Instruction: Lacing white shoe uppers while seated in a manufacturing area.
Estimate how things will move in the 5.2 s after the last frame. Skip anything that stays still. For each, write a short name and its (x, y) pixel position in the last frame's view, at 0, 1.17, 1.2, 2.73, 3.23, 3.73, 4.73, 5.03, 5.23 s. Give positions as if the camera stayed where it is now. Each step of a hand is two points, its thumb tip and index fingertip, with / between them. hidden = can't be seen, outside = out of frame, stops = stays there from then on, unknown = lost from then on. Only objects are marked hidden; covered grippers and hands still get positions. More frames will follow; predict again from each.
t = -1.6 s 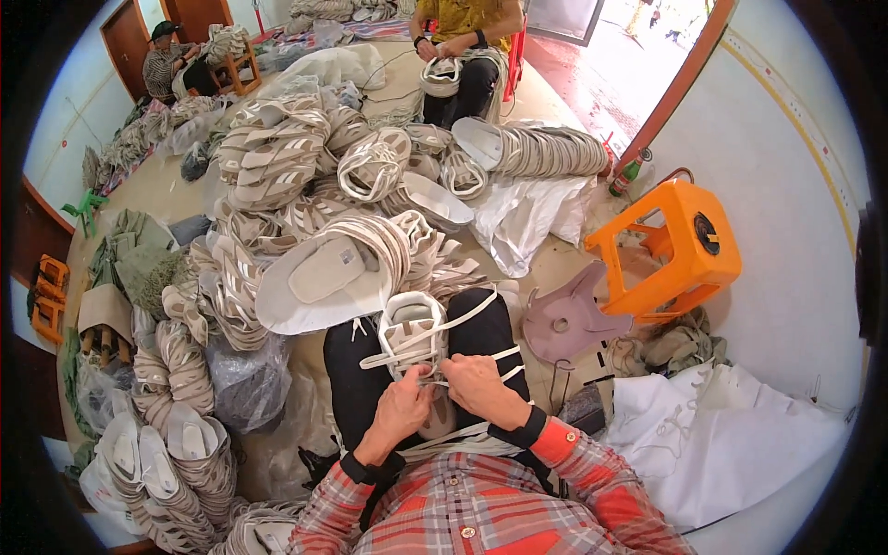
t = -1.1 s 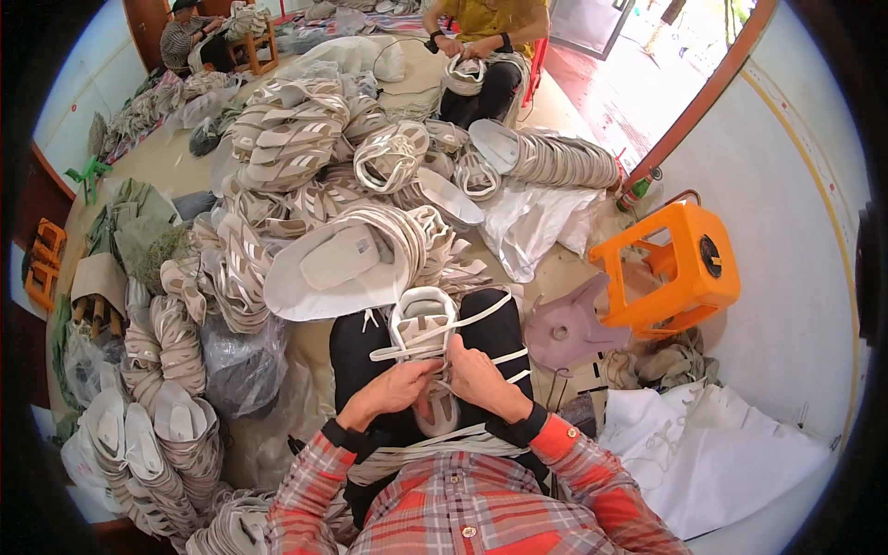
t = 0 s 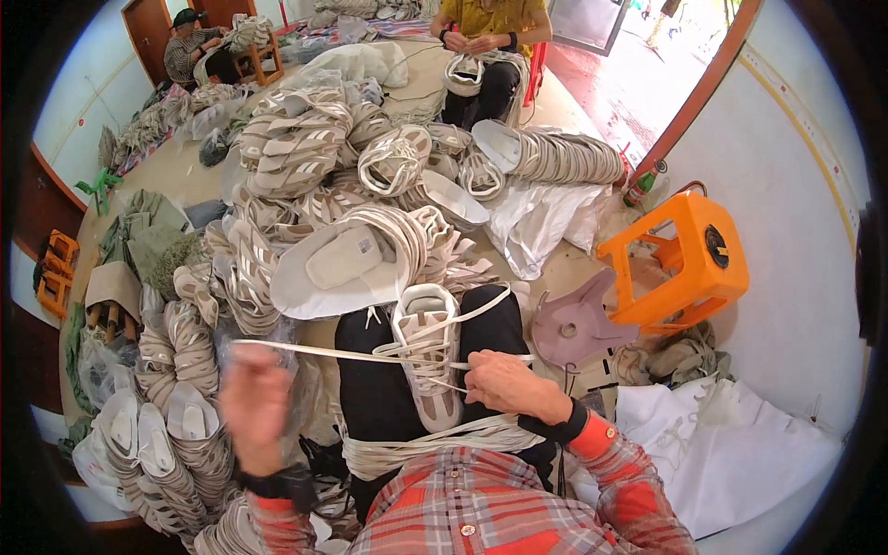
flat white shoelace: (416, 361) (411, 363) (412, 362) (435, 358) (460, 362) (411, 366) (431, 353) (435, 351) (430, 344)
left hand: (231, 364)/(235, 356) (399, 372)/(395, 372) (399, 371)/(396, 371) (372, 401)/(387, 389) (451, 375)/(460, 357) unknown
right hand: (476, 396)/(483, 388) (421, 388)/(418, 366) (421, 390)/(417, 367) (652, 265)/(654, 258) (823, 298)/(820, 285) (622, 236)/(612, 227) (481, 349)/(474, 347) (458, 358)/(453, 350) (445, 360)/(440, 347)

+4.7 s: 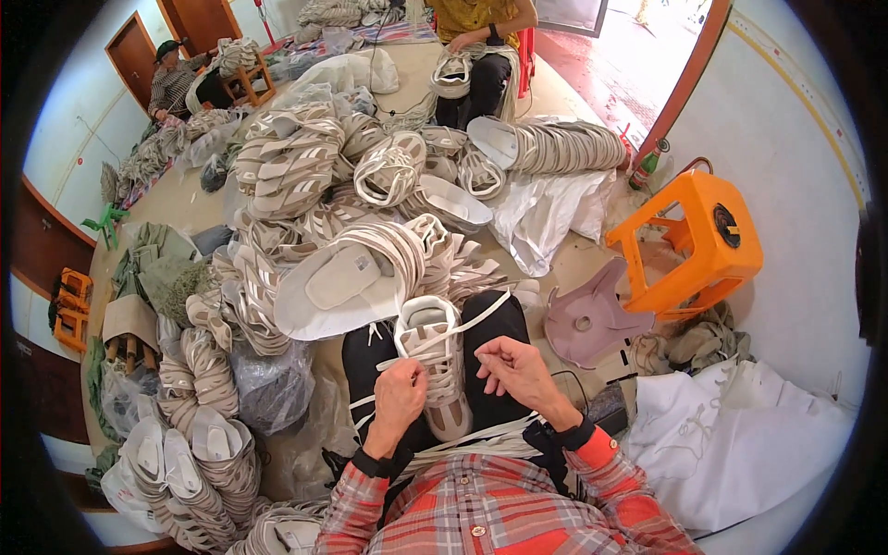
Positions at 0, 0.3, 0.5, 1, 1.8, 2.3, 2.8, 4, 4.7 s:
flat white shoelace: (436, 364) (440, 362) (434, 355) (430, 345) (436, 361) (445, 362) (440, 361) (443, 349) (424, 360)
left hand: (421, 371)/(418, 372) (425, 376)/(420, 362) (436, 374)/(424, 348) (435, 366)/(414, 346) (447, 429)/(439, 428) (411, 398)/(411, 372) (475, 406)/(479, 393) (439, 354)/(439, 353) (212, 367)/(215, 362)
right hand: (485, 357)/(478, 355) (464, 367)/(459, 359) (451, 370)/(444, 358) (437, 375)/(421, 355) (510, 357)/(510, 344) (647, 319)/(649, 313) (553, 336)/(548, 336) (462, 364)/(464, 358) (475, 409)/(481, 400)

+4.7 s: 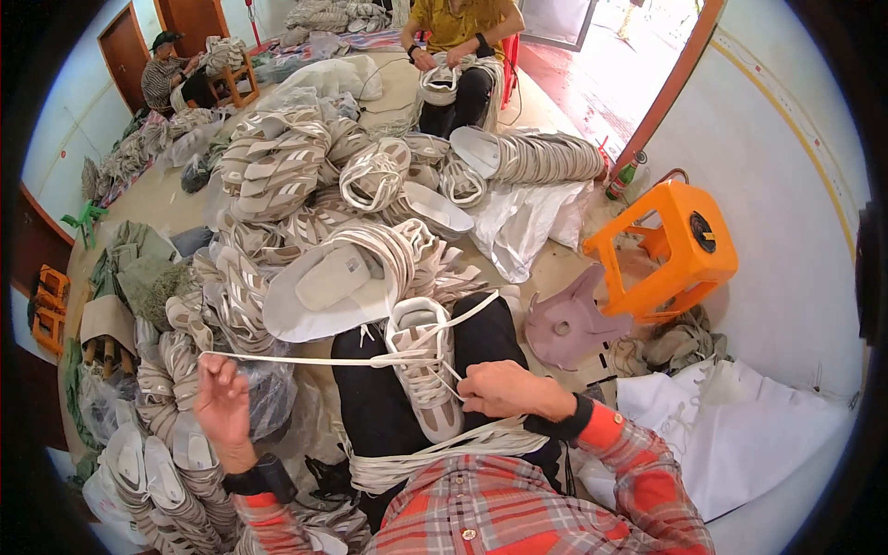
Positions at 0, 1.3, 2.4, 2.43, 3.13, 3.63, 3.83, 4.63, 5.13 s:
flat white shoelace: (416, 361) (404, 357) (416, 362) (417, 361) (421, 348) (468, 358) (495, 388) (437, 357) (446, 343)
left hand: (199, 370)/(202, 365) (392, 370)/(387, 369) (340, 396)/(350, 376) (352, 399)/(367, 381) (376, 386)/(382, 374) (459, 366)/(462, 356) (495, 394)/(490, 391) (388, 366)/(383, 354) (406, 371)/(403, 366)
right hand: (466, 409)/(471, 400) (410, 376)/(401, 364) (454, 304)/(445, 303) (463, 301)/(453, 301) (587, 231)/(581, 230) (687, 277)/(683, 272) (604, 286)/(605, 281) (652, 303)/(648, 293) (655, 223)/(653, 208)

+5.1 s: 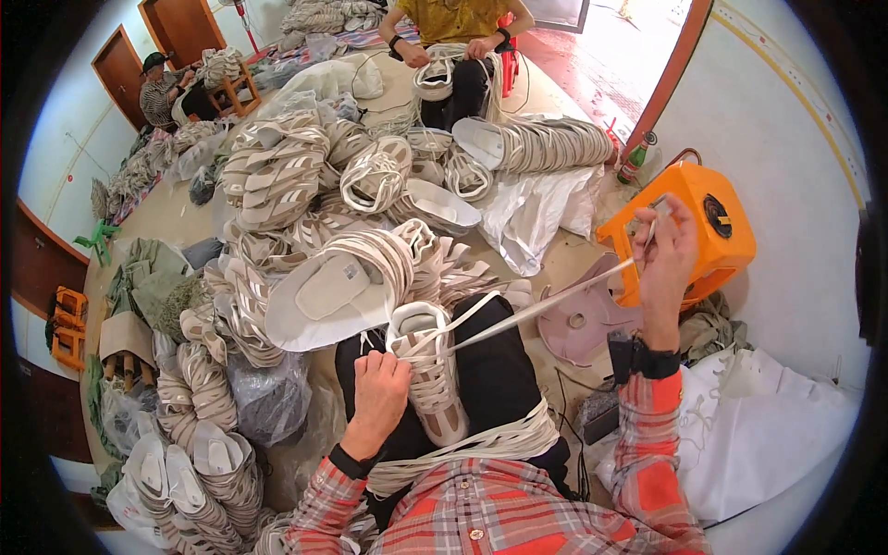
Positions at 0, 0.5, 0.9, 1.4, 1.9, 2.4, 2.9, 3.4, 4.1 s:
flat white shoelace: (444, 350) (446, 357) (437, 357) (435, 350) (433, 357) (408, 362) (418, 362) (419, 361) (436, 351)
left hand: (410, 376)/(406, 371) (430, 369)/(429, 358) (417, 366)/(413, 360) (427, 360)/(427, 352) (410, 341)/(408, 339) (298, 338)/(309, 340) (329, 380)/(331, 384) (298, 394)/(303, 393) (435, 334)/(431, 326)
right hand: (664, 214)/(662, 197) (606, 292)/(600, 267) (463, 362)/(459, 355) (451, 361)/(450, 354) (445, 380)/(446, 373) (454, 409)/(458, 398) (467, 388)/(476, 383) (450, 356)/(465, 359) (451, 391)/(447, 384)

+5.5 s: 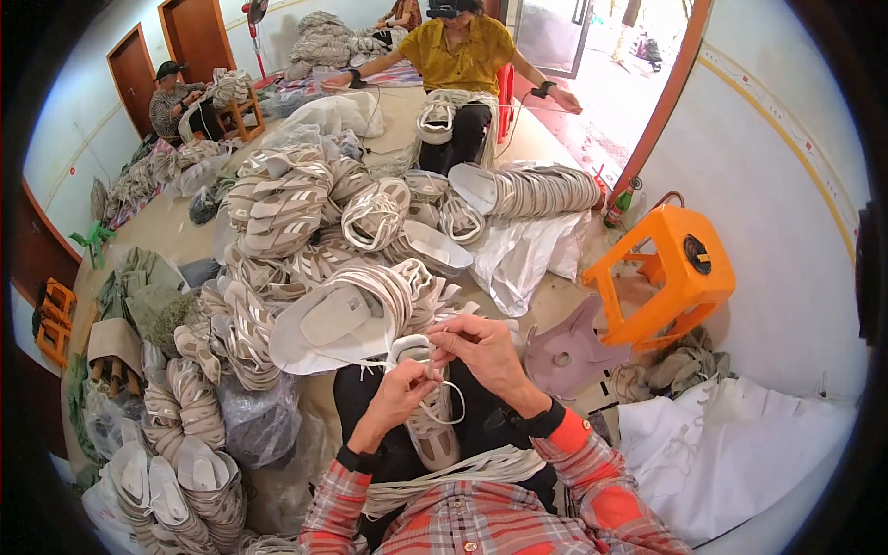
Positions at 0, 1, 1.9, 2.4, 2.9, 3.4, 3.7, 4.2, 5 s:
white and beige shoe upper: (425, 402) (422, 403) (426, 402) (420, 410) (415, 415) (432, 401) (412, 393) (334, 354) hidden
flat white shoelace: (433, 377) (411, 392) (412, 391) (411, 372) (420, 404) (428, 401) (398, 402) hidden hidden
white and beige shoe upper: hidden hidden hidden hidden hidden hidden hidden (434, 371) (423, 398)
left hand: (433, 385)/(432, 374) (361, 396)/(371, 380) (351, 398)/(382, 382) (393, 351)/(398, 362) (400, 423)/(405, 420) (380, 356)/(383, 329) (387, 352)/(387, 321) (304, 342)/(316, 336) (313, 326)/(303, 317)
right hand: (438, 337)/(430, 331) (440, 377)/(440, 377) (422, 384)/(430, 382) (413, 353)/(419, 348) (442, 410)/(433, 405) (435, 355)/(428, 338) (438, 356)/(434, 349) (329, 326)/(332, 300) (417, 353)/(410, 332)

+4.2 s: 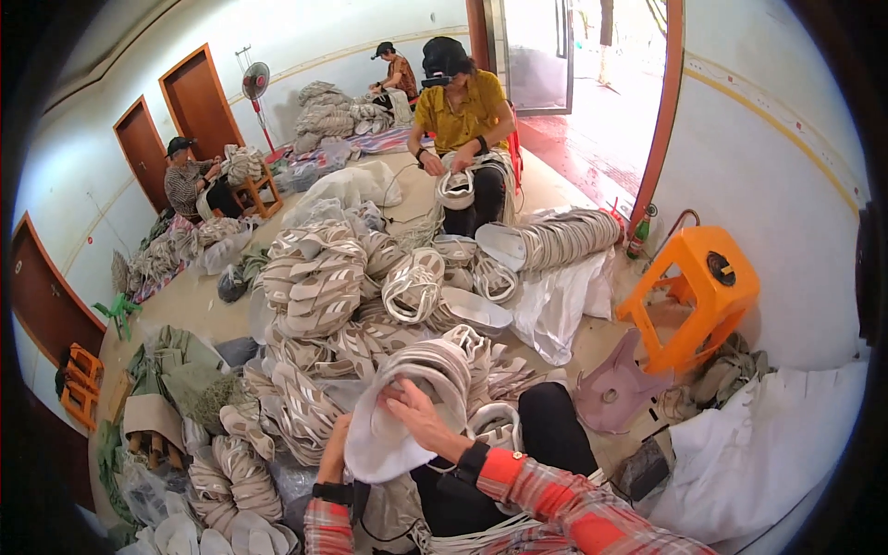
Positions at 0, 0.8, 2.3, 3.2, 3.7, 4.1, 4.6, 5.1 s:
nested stack of laced shoe uppers: (419, 394) (414, 384) (400, 398) stops
white and beige shoe upper: (495, 430) (486, 456) (486, 453) (484, 454) (484, 454) (484, 454) (479, 451) (479, 447)
flat white shoelace: hidden hidden hidden (466, 552) (555, 470) (532, 545) (493, 474) (493, 472)
left hand: (362, 419)/(372, 411) (372, 404)/(360, 396) (475, 435)/(476, 419) outside outside outside (478, 481)/(475, 475) (486, 481)/(481, 473)
right hand: (389, 403)/(387, 377) (473, 415)/(464, 397) (512, 436)/(501, 434) (602, 487)/(595, 491) (663, 335)/(650, 331) (775, 306)/(777, 296) (509, 470)/(507, 464) (504, 474)/(502, 468)

